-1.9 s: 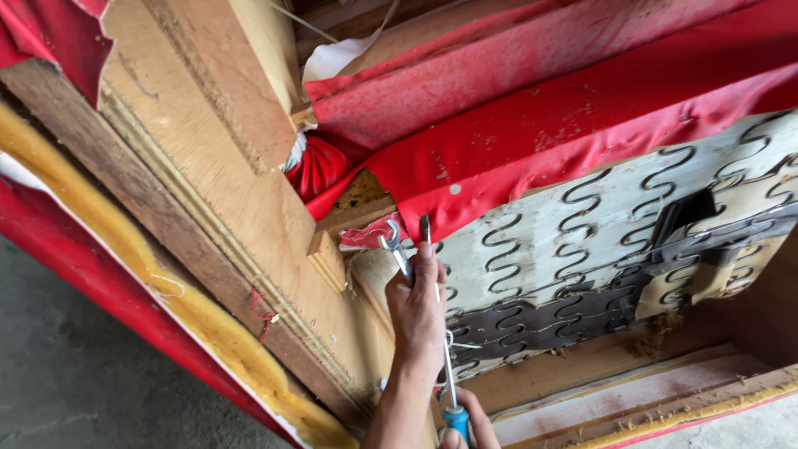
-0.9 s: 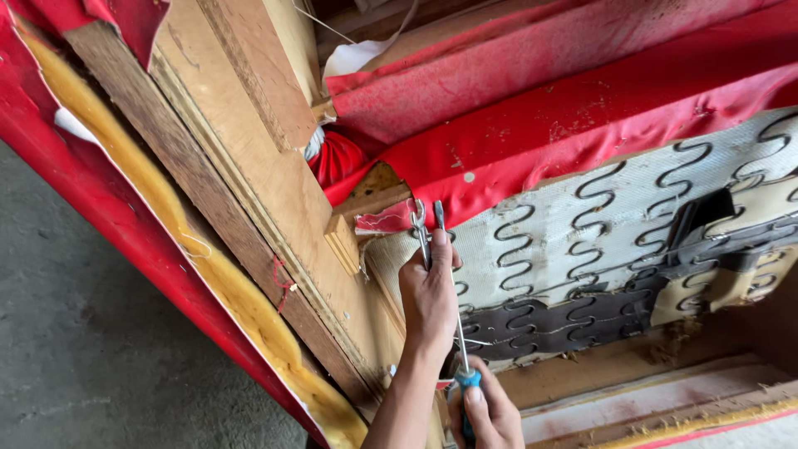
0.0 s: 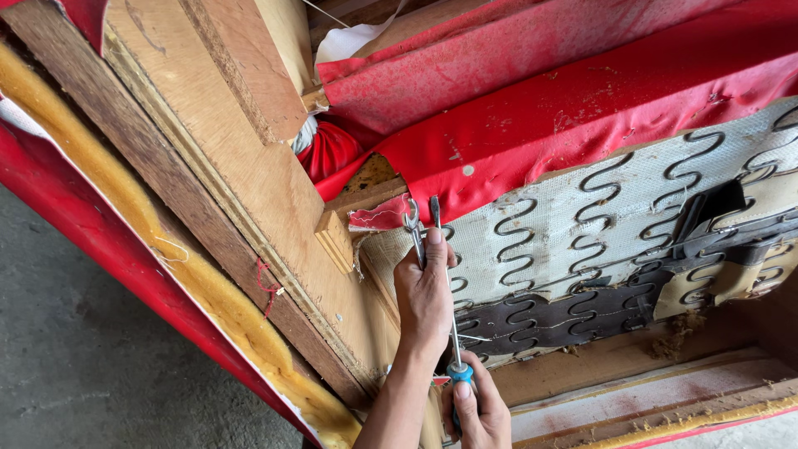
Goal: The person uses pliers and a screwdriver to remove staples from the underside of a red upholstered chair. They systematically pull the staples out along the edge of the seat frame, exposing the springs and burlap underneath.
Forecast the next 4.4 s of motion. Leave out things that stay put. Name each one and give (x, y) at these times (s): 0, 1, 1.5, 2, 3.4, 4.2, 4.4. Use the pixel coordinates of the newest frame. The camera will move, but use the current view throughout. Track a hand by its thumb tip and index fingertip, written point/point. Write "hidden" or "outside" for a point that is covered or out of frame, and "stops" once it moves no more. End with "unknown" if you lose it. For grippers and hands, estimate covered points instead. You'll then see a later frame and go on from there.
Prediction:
blue-handled flathead screwdriver: (453, 322) (445, 318) (443, 321) (472, 269) (480, 321) (485, 314) (484, 315)
silver combination wrench: (420, 252) (418, 252) (416, 244) (429, 239) (445, 258) stops
left hand: (433, 233)/(452, 267) (430, 230)/(444, 266) (430, 226)/(444, 261) (442, 220)/(463, 239) (460, 239)/(476, 270) stops
right hand: (460, 385)/(460, 356) (451, 376)/(447, 345) (449, 379)/(434, 346) (484, 305)/(500, 282) (484, 388)/(492, 350) (491, 392)/(500, 347) (493, 396)/(504, 358)

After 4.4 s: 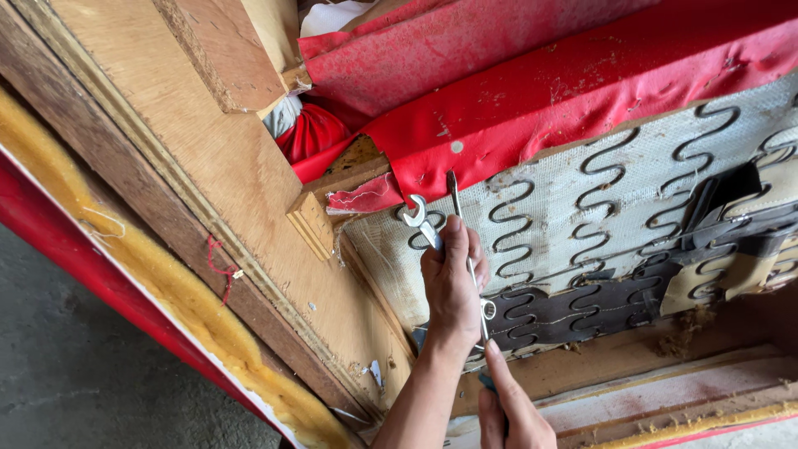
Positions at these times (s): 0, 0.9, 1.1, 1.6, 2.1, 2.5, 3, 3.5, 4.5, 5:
blue-handled flathead screwdriver: (479, 306) (469, 303) (435, 310) (460, 312) (504, 288) (498, 290) (499, 292) (495, 292) (501, 298) (469, 291)
silver combination wrench: (439, 247) (429, 241) (411, 226) (436, 228) (468, 235) (459, 227) (461, 229) (458, 228) (460, 232) (442, 237)
left hand: (451, 222)/(473, 259) (440, 213)/(458, 245) (434, 209)/(443, 248) (449, 210)/(457, 250) (484, 213)/(504, 243) (475, 205)/(495, 237) (479, 209)/(500, 239) (475, 209)/(496, 239) (473, 209)/(496, 246) (460, 206)/(472, 248)
right hand: (490, 393)/(500, 352) (475, 382)/(476, 331) (428, 386)/(441, 338) (476, 365)/(457, 317) (512, 358)/(518, 316) (501, 376)/(509, 326) (500, 378)/(511, 332) (498, 378)/(509, 327) (502, 386)/(515, 336) (461, 371)/(470, 327)

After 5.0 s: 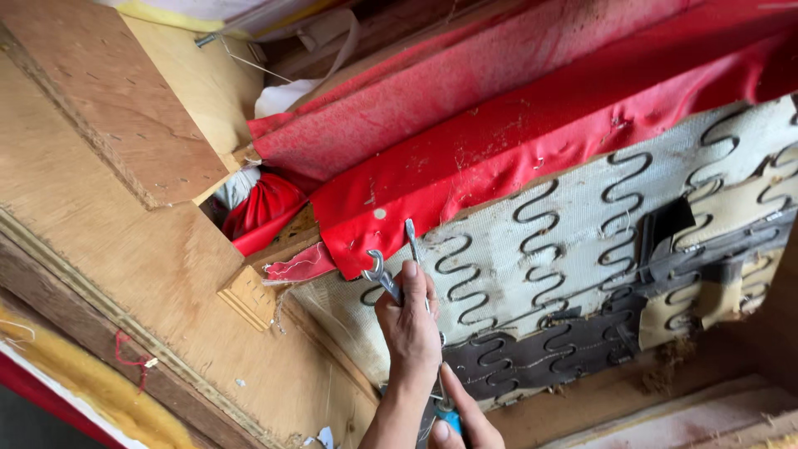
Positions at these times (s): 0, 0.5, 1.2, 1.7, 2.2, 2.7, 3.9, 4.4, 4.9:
blue-handled flathead screwdriver: (435, 343) (435, 337) (438, 346) (450, 336) (467, 346) (492, 333) (466, 319) (489, 269) (494, 318)
silver combination wrench: (395, 294) (399, 292) (401, 275) (408, 283) (411, 283) (452, 277) (442, 258) (461, 261) (457, 269)
left hand: (410, 263)/(427, 303) (409, 262)/(425, 298) (413, 255)/(427, 297) (420, 264)/(441, 299) (427, 257)/(446, 291) (470, 259)/(495, 285) (459, 237)/(471, 270) (481, 245)/(494, 246) (478, 252)/(493, 272)
right hand: (438, 426)/(447, 377) (433, 411)/(441, 363) (466, 412)/(436, 365) (461, 399)/(462, 356) (512, 387)/(460, 379) (499, 414)/(508, 367) (473, 380)/(466, 340) (495, 310)/(511, 299) (515, 420)/(518, 359)

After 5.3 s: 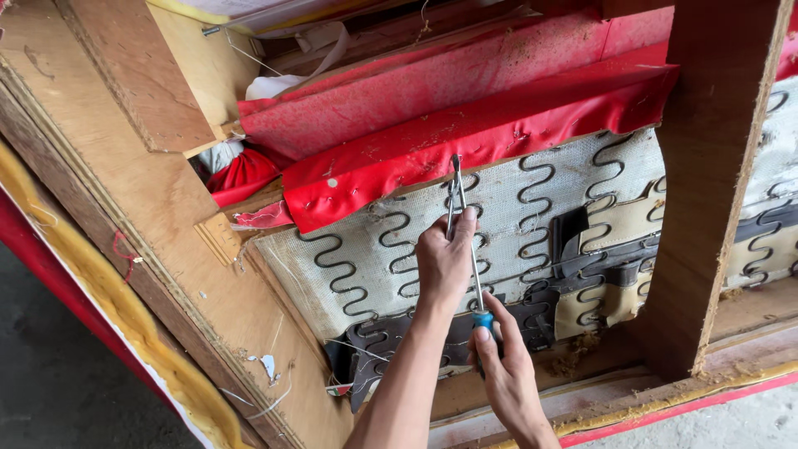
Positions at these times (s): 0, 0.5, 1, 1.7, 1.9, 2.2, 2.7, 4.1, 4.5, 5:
blue-handled flathead screwdriver: (476, 272) (449, 273) (477, 277) (532, 227) (542, 242) (544, 256) (513, 243) (539, 211) (528, 222) (545, 238)
silver combination wrench: (450, 224) (414, 240) (365, 300) (430, 226) (458, 154) (462, 150) (465, 207) (476, 206) (473, 218) (472, 215)
left hand: (471, 211)/(477, 233) (432, 227)/(450, 238) (379, 287)/(399, 292) (442, 217)/(435, 217) (456, 160)/(448, 146) (453, 162)/(446, 147) (483, 190)/(490, 210) (504, 184)/(508, 190) (489, 191)/(504, 195) (490, 192)/(506, 200)
right hand: (480, 333)/(485, 300) (466, 335)/(469, 306) (476, 340)/(485, 314) (557, 299)/(557, 272) (572, 309)/(567, 283) (578, 325)/(570, 296) (549, 313)/(539, 275) (582, 247)/(582, 226) (584, 267)/(562, 243) (603, 278)/(570, 256)

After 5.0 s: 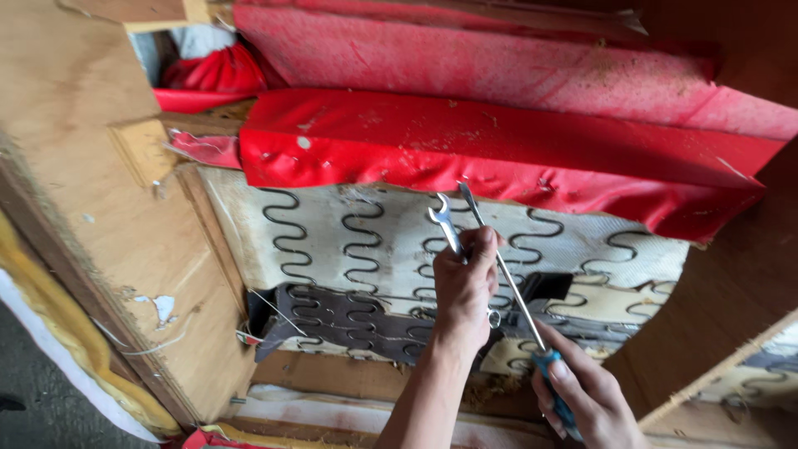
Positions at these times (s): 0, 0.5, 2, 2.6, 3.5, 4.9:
blue-handled flathead screwdriver: (520, 302) (514, 266) (490, 301) (479, 269) (482, 276) (469, 329)
silver combination wrench: (456, 246) (455, 231) (428, 237) (431, 234) (424, 226) (397, 420)
left hand: (487, 232)/(500, 246) (488, 221)/(501, 234) (446, 220)/(468, 243) (447, 223)/(471, 244) (449, 212)/(468, 234) (406, 425)/(439, 417)
right hand: (557, 368)/(537, 325) (541, 327)/(538, 299) (524, 363)/(511, 319) (501, 327)/(498, 296) (512, 331)/(489, 309) (480, 429)/(491, 385)

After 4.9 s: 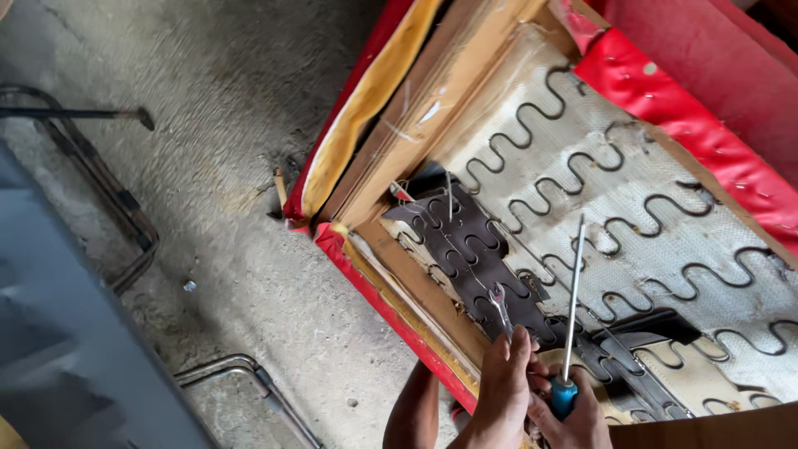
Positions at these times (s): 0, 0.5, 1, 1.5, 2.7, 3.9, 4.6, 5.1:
blue-handled flathead screwdriver: (572, 318) (568, 306) (388, 309) (346, 266) (335, 201) (347, 207) (350, 211) (344, 221)
silver combination wrench: (507, 327) (523, 337) (378, 330) (331, 271) (321, 215) (315, 201) stops
red-handled pliers: hidden (305, 183) (305, 183) (305, 183) (305, 183) (316, 181) (306, 179) (276, 227)
small metal nuts: hidden hidden (279, 245) hidden (273, 198) stops
thin metal rod with white tip: hidden hidden (287, 172) (287, 172) (287, 172) (309, 178) (325, 169) (325, 169)
left hand: (519, 333)/(533, 352) (368, 319)/(395, 323) (282, 227)/(280, 222) (261, 192)/(261, 184) (286, 205)/(293, 203) (312, 185)/(293, 178) (300, 176)/(310, 177) (260, 232)/(268, 228)
right hand: (527, 395)/(554, 372) (501, 375)/(518, 355) (382, 355)/(393, 337) (335, 290)/(345, 278) (318, 227)/(331, 220) (332, 225)/(346, 222) (337, 231)/(352, 221) (345, 220)/(354, 212)

